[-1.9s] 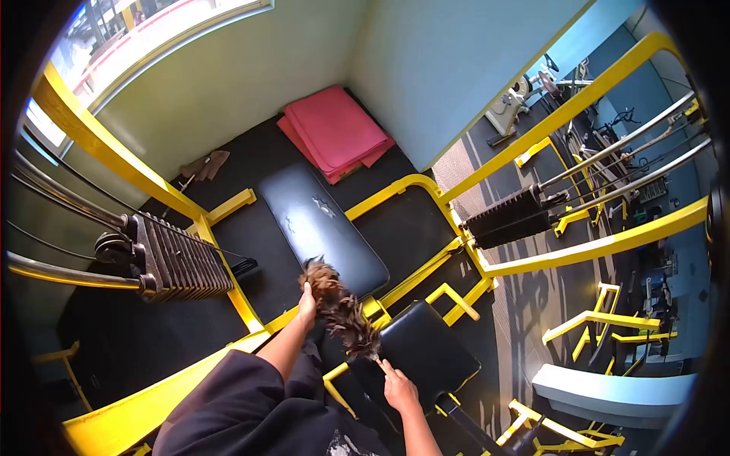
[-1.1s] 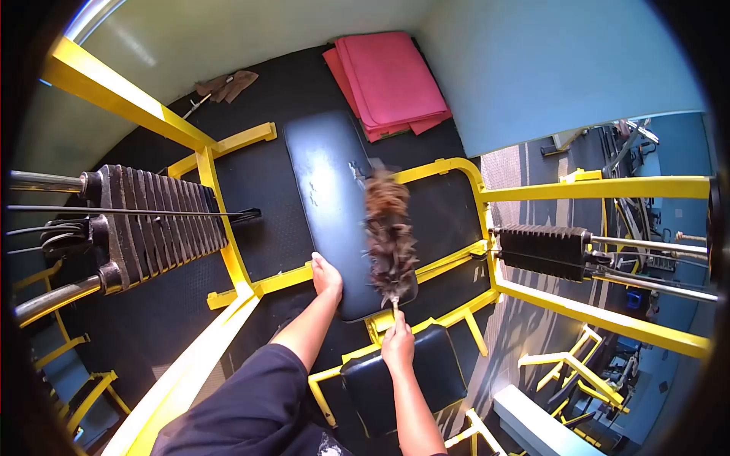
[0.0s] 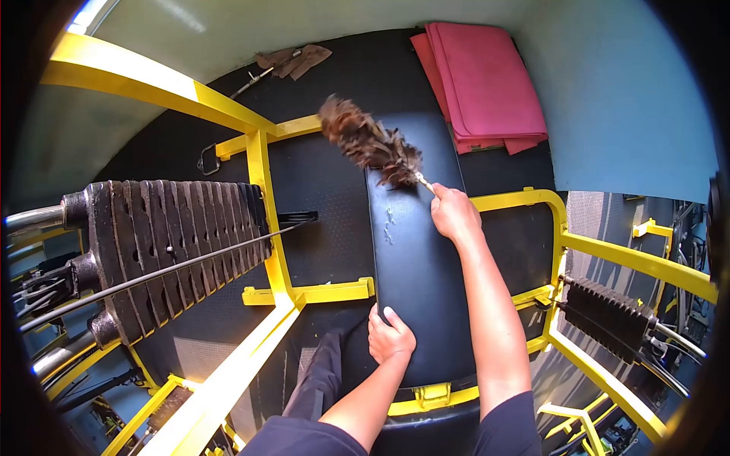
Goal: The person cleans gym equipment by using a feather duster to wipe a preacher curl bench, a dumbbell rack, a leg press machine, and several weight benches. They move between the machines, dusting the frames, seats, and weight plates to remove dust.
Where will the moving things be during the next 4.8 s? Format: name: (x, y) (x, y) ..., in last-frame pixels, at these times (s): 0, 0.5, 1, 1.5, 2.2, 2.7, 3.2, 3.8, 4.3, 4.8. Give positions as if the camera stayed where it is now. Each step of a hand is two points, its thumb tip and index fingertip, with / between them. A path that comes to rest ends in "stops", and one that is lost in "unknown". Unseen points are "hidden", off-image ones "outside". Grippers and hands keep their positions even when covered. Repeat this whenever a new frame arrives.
brown feather duster: (374, 145) (489, 289) (404, 387) outside outside outside outside (400, 428) (393, 441) outside
left hand: (388, 309)/(376, 308) (387, 309)/(376, 310) (352, 312)/(378, 304) (342, 408)/(350, 394) outside outside outside outside outside outside
right hand: (445, 197)/(445, 190) (498, 338)/(498, 333) outside/(424, 450) outside outside outside outside/(366, 450) (377, 430)/(378, 424) (366, 442)/(366, 438) outside

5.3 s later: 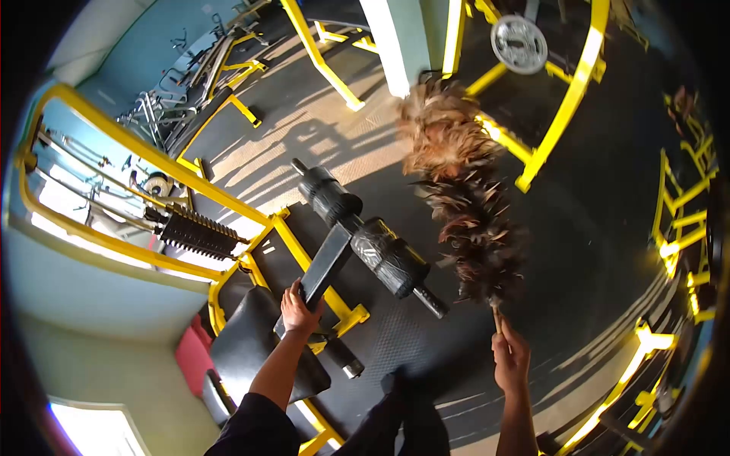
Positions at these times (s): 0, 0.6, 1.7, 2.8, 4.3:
brown feather duster: (465, 205) (306, 276) (319, 174) (285, 81) (242, 90)
left hand: (321, 299)/(297, 279) (304, 338)/(301, 331) (352, 242)/(345, 248) (298, 88)/(294, 95) (207, 102)/(208, 106)
right hand: (495, 338)/(494, 316) (383, 360)/(376, 337) (441, 151)/(432, 150) (331, 79)/(332, 83) (257, 80)/(262, 80)

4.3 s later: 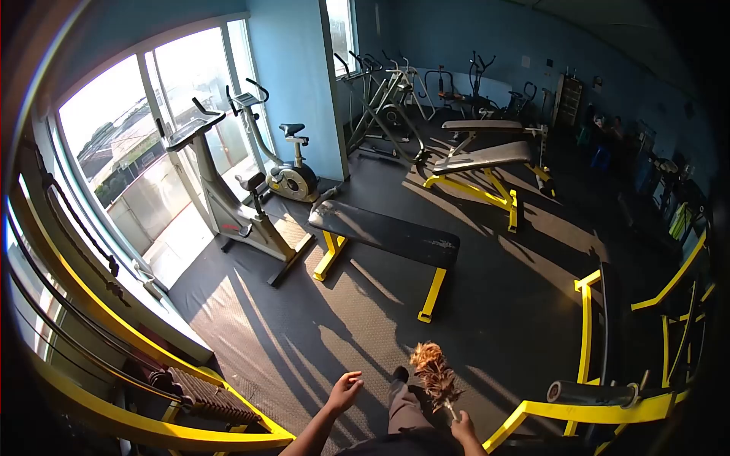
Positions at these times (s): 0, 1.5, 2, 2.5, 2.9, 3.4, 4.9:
brown feather duster: (436, 377) (352, 204) (337, 199) (327, 197) (318, 193) (319, 212) (428, 244)
left hand: (362, 382)/(361, 375) (304, 224)/(304, 226) (315, 220)/(313, 222) (307, 218)/(306, 221) (295, 219)/(294, 221) (291, 219)/(290, 223) (381, 239)/(386, 232)
right hand: (453, 418)/(457, 420) (370, 223)/(372, 226) (347, 215)/(348, 212) (336, 211)/(339, 209) (337, 198)/(335, 196) (341, 215)/(339, 212) (409, 262)/(406, 268)

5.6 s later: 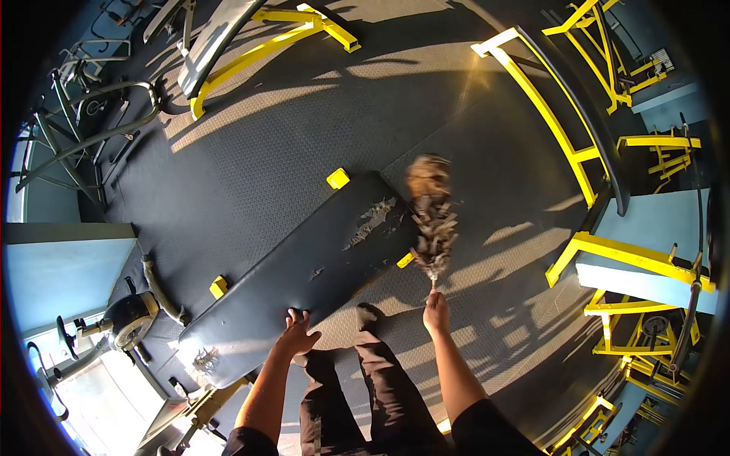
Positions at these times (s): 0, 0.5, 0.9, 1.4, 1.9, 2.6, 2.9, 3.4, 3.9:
brown feather duster: (432, 220) (375, 169) (294, 207) (173, 333) (189, 404) (414, 274) (438, 222) (468, 249) (458, 225)
left hand: (320, 335)/(306, 312) (316, 341)/(306, 313) (298, 342)/(291, 313) (235, 412)/(222, 405) (227, 418)/(212, 413) (273, 390)/(257, 368) (327, 373)/(319, 347) (409, 310)/(407, 279) (422, 226)/(415, 202)
right hand: (437, 291)/(434, 298) (436, 197)/(448, 204) (323, 192)/(333, 184) (175, 318)/(180, 308) (184, 388)/(187, 384) (450, 297)/(456, 297) (485, 274)/(487, 280) (487, 313)/(485, 320) (484, 295)/(481, 290)

